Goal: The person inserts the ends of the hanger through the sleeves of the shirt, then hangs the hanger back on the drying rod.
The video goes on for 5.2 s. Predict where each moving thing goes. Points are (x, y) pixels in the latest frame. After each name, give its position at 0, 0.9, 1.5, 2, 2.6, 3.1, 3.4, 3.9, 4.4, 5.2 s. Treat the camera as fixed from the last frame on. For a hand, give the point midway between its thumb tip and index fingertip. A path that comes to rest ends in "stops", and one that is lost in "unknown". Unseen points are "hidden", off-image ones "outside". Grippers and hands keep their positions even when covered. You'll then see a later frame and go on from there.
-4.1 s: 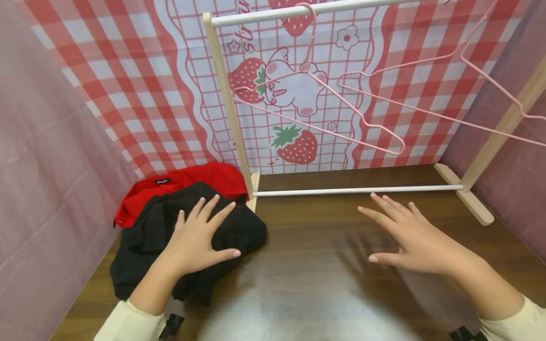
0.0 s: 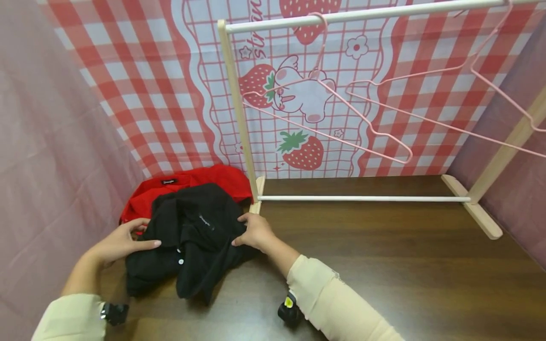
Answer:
black button-up shirt: (195, 241) (197, 239) (199, 239) (206, 237) (228, 231) (251, 226) (273, 225) (312, 228) (316, 233) (301, 235)
left hand: (163, 231) (169, 236) (178, 238) (176, 228) (193, 217) (217, 216) (241, 215) (279, 217) (282, 208) (263, 212)
right hand: (241, 232) (245, 231) (243, 235) (253, 225) (274, 213) (304, 203) (328, 200) (366, 203) (375, 201) (348, 218)

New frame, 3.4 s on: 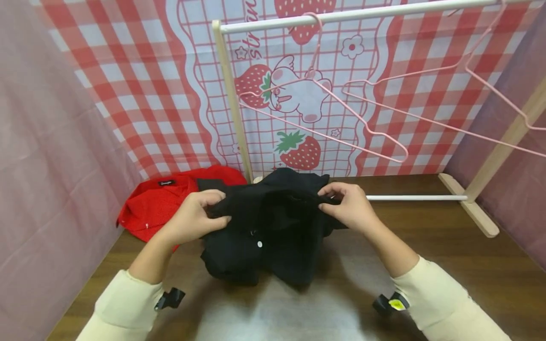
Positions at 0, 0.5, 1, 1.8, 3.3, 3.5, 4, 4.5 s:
black button-up shirt: (268, 225) (307, 229) (312, 232) (299, 235) (305, 237) (303, 236) (301, 225) (288, 223)
left hand: (238, 216) (276, 217) (279, 208) (260, 212) (275, 205) (267, 201) (248, 187) (228, 174)
right hand: (325, 200) (363, 202) (372, 200) (345, 218) (365, 254) (369, 241) (385, 206) (366, 213)

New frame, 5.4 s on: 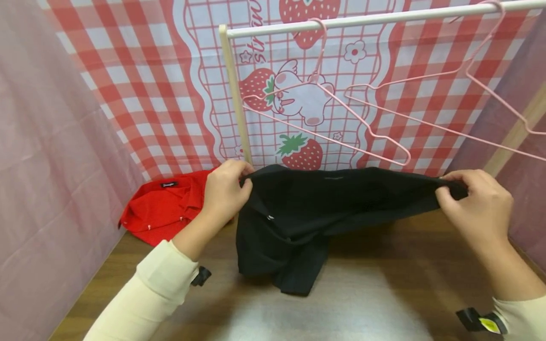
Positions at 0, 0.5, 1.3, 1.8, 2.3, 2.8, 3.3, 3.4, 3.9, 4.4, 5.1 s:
black button-up shirt: (311, 213) (298, 210) (307, 230) (310, 233) stops
pink wire hanger: (319, 111) (319, 111) (319, 111) (319, 111) (319, 111) (319, 111) (317, 111) (317, 111) (320, 102) (337, 104) (360, 148)
left hand: (256, 173) (230, 156) (241, 195) (241, 196) (244, 194) (245, 193) (245, 194) (245, 194) (245, 193) stops
right hand: (449, 182) (408, 192) (382, 214) (404, 192) (401, 137) (373, 125) (367, 127) (367, 126) (374, 120) (395, 119) (429, 155)

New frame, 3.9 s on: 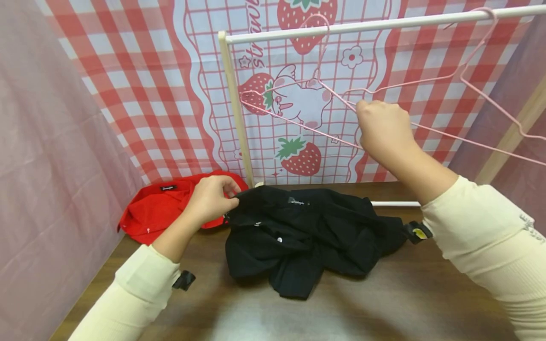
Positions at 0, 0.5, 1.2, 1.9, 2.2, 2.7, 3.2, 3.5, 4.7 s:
black button-up shirt: (310, 236) (310, 236) (310, 236) (310, 235) (307, 236) (301, 234) (295, 234) stops
pink wire hanger: (317, 106) (335, 108) (357, 151) (344, 202) (328, 210) (310, 219) (302, 209) (301, 210) (287, 210)
left hand: (243, 196) (243, 195) (245, 191) (247, 189) (257, 189) (280, 197) (290, 208) (286, 198) (280, 196)
right hand: (371, 123) (391, 122) (425, 158) (407, 203) (383, 224) (357, 235) (347, 226) (348, 227) (364, 210)

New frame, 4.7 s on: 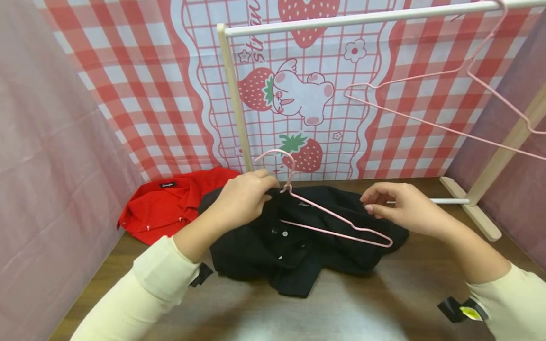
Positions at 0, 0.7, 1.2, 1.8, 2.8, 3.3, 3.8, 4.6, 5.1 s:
black button-up shirt: (299, 237) (299, 233) (301, 232) (297, 234) (306, 233) (310, 238) (308, 240) (309, 238) (331, 236)
pink wire hanger: (288, 208) (280, 195) (280, 199) (279, 196) (293, 199) (299, 208) (300, 211) (313, 199) (346, 189)
left hand: (281, 194) (274, 181) (273, 184) (272, 177) (285, 185) (288, 191) (290, 193) (279, 186) (292, 182)
right hand: (367, 208) (383, 209) (401, 198) (368, 231) (337, 216) (370, 199) (364, 208) (374, 198) (416, 189)

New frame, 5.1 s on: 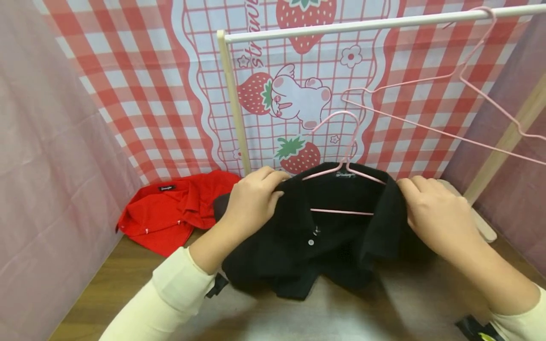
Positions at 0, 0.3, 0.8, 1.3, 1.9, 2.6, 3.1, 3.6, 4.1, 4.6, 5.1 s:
black button-up shirt: (328, 237) (355, 228) (390, 203) (405, 174) (402, 178) (401, 184) stops
pink wire hanger: (343, 190) (370, 177) (408, 138) (425, 94) (415, 100) (409, 109) stops
left hand: (291, 184) (281, 181) (257, 197) (228, 208) (214, 213) (232, 196) (236, 192) (235, 193) (234, 198) (221, 204) (203, 210)
right hand: (411, 190) (443, 183) (490, 151) (510, 107) (488, 114) (480, 120) (483, 118) (429, 146) (350, 193) (313, 211) (290, 219)

